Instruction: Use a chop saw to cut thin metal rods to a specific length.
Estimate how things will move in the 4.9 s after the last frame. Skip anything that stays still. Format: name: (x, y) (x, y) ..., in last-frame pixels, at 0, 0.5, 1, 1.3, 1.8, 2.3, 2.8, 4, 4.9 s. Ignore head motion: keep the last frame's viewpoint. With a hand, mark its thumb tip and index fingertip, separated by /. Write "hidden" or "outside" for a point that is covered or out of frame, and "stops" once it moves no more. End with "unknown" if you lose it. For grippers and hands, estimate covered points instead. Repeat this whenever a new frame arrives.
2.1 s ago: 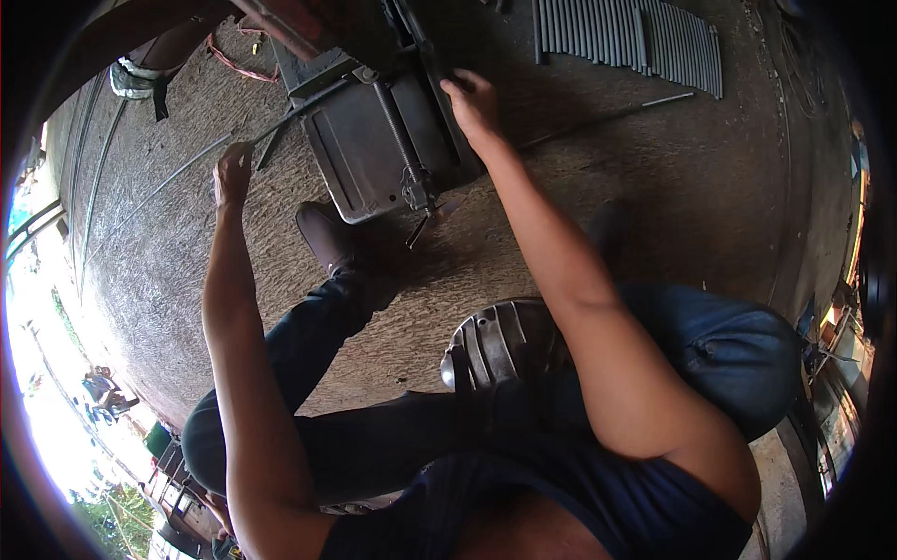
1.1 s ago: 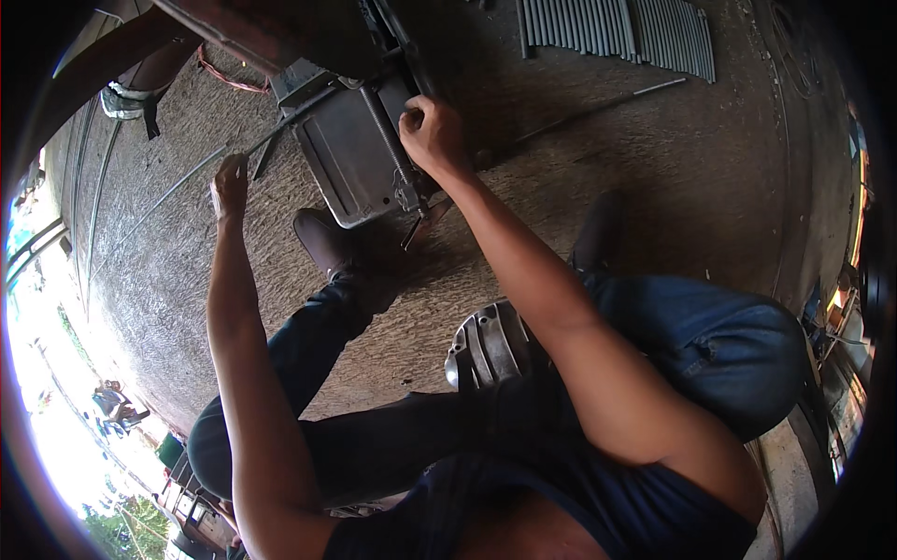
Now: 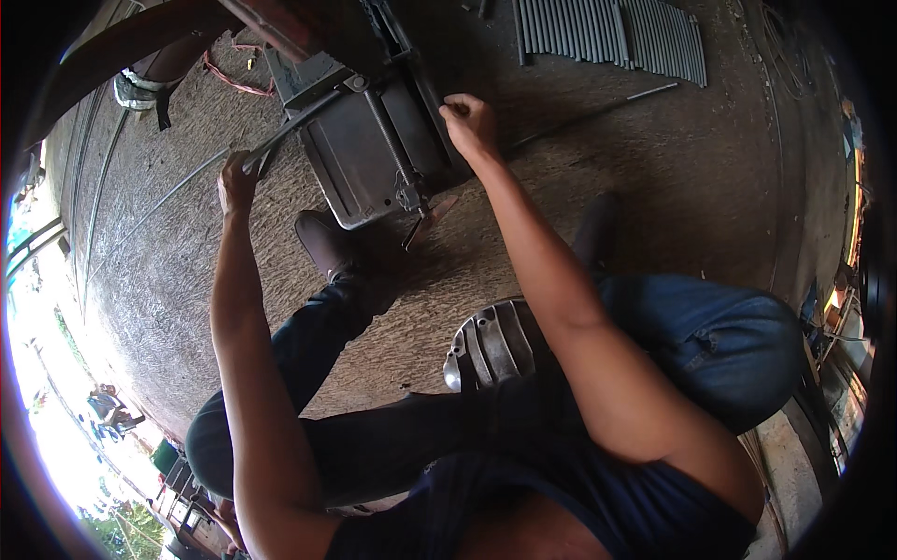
dark thin metal rod: (292, 126) (282, 133) (227, 195) (223, 238) (222, 295) (491, 165) (544, 102) (553, 130) (553, 130)
thin metal rod: hidden hidden (299, 120) (299, 120) (299, 120) (299, 120) (299, 120) (299, 120) (323, 99)
left hand: (253, 160)/(251, 152) (244, 170)/(245, 158) (185, 238)/(190, 228) (173, 249)/(177, 242) (166, 274)/(173, 261) unknown
right hand: (441, 106)/(444, 100) (437, 112)/(447, 102) (457, 102)/(458, 106) (428, 105)/(426, 96) (292, 244)/(288, 190) (505, 149)/(529, 127) (582, 130)/(595, 119) (421, 143)/(426, 148) (442, 143)/(440, 146)

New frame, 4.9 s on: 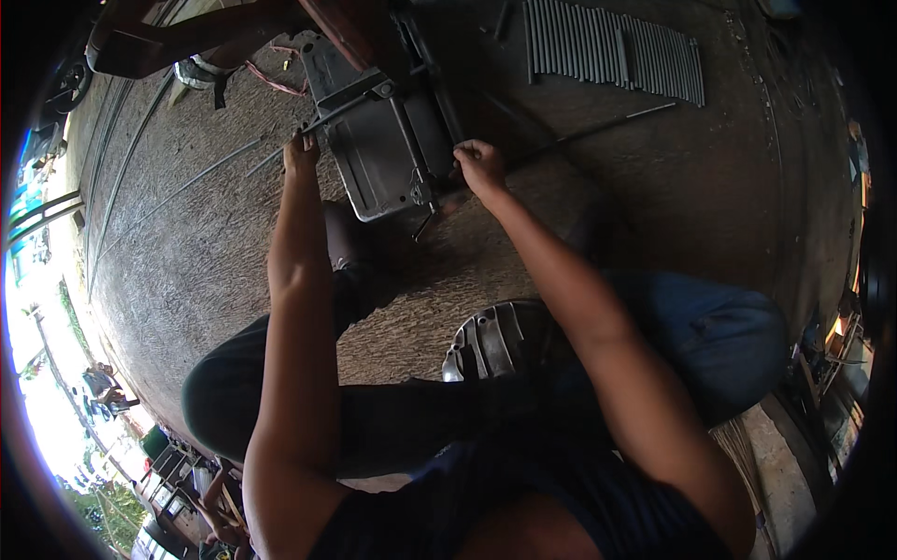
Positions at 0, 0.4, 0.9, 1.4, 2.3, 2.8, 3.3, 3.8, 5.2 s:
dark thin metal rod: (555, 137) (555, 137) (555, 137) (555, 137) (555, 137) (555, 137) (552, 137) (549, 117) hidden
thin metal rod: (350, 105) (355, 103) (356, 103) (360, 97) (382, 88) stops
left hand: (290, 135)/(295, 128) (294, 134)/(296, 127) (296, 131)/(301, 125) (297, 132)/(301, 128) (310, 125)/(310, 126) stops
right hand: (456, 151)/(453, 153) (466, 157)/(467, 155) (441, 223)/(448, 197) unknown

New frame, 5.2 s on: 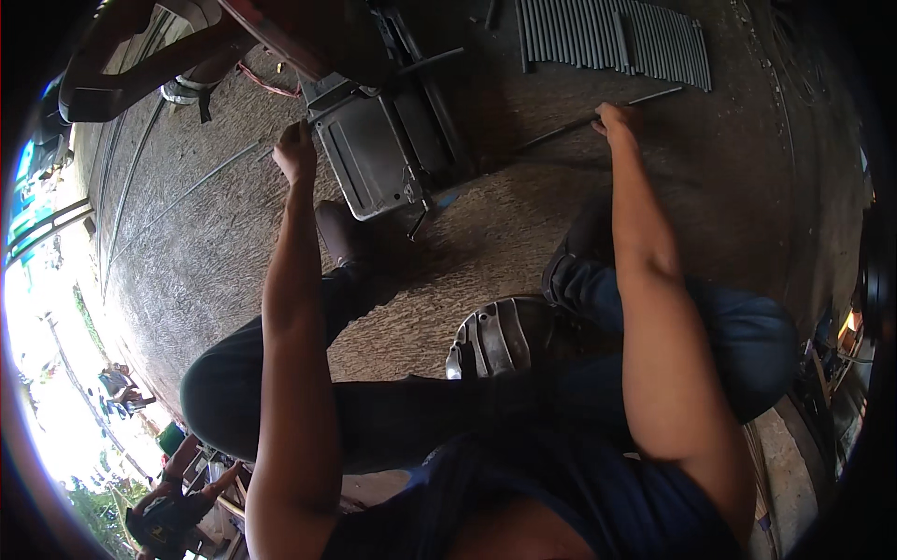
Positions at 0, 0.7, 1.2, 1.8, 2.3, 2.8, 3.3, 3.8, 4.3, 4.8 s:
thin metal rod: (376, 83) (395, 79) (394, 77) (410, 66) (423, 65) (453, 50) (453, 48) (451, 51) (462, 47) (462, 47)
thin metal rod with shiny end: (600, 116) (567, 56) (554, 56) (532, 52) (530, 43) (526, 47) (586, 87) (588, 91) (589, 92) (593, 40)
left hand: (304, 121)/(303, 126) (303, 130)/(308, 126) (286, 142)/(292, 137) (288, 138)/(293, 136) (295, 125)/(297, 124) (337, 105)/(330, 104) (344, 105)/(336, 100) stops
right hand: (598, 106)/(608, 107) (579, 52)/(582, 52) (562, 53)/(565, 53) (548, 48)/(548, 47) (544, 37)/(543, 38) (539, 41)/(538, 39) (587, 75)/(595, 80) (485, 31)/(483, 39) (591, 83)/(596, 98) (606, 39)/(608, 38)

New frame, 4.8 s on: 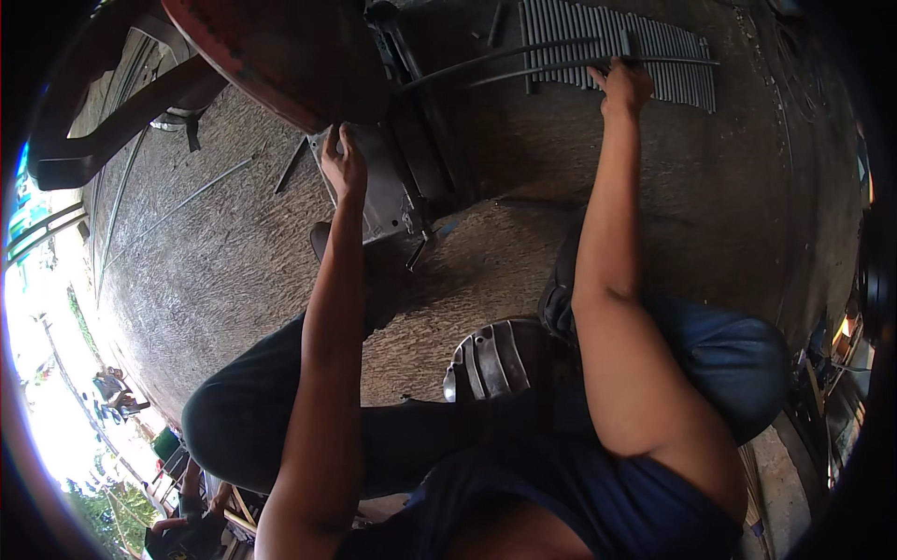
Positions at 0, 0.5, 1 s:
thin metal rod with shiny end: (600, 62) (527, 60) (511, 55)
right hand: (614, 61)/(615, 58) (551, 51)/(549, 52) (533, 38)/(536, 43)

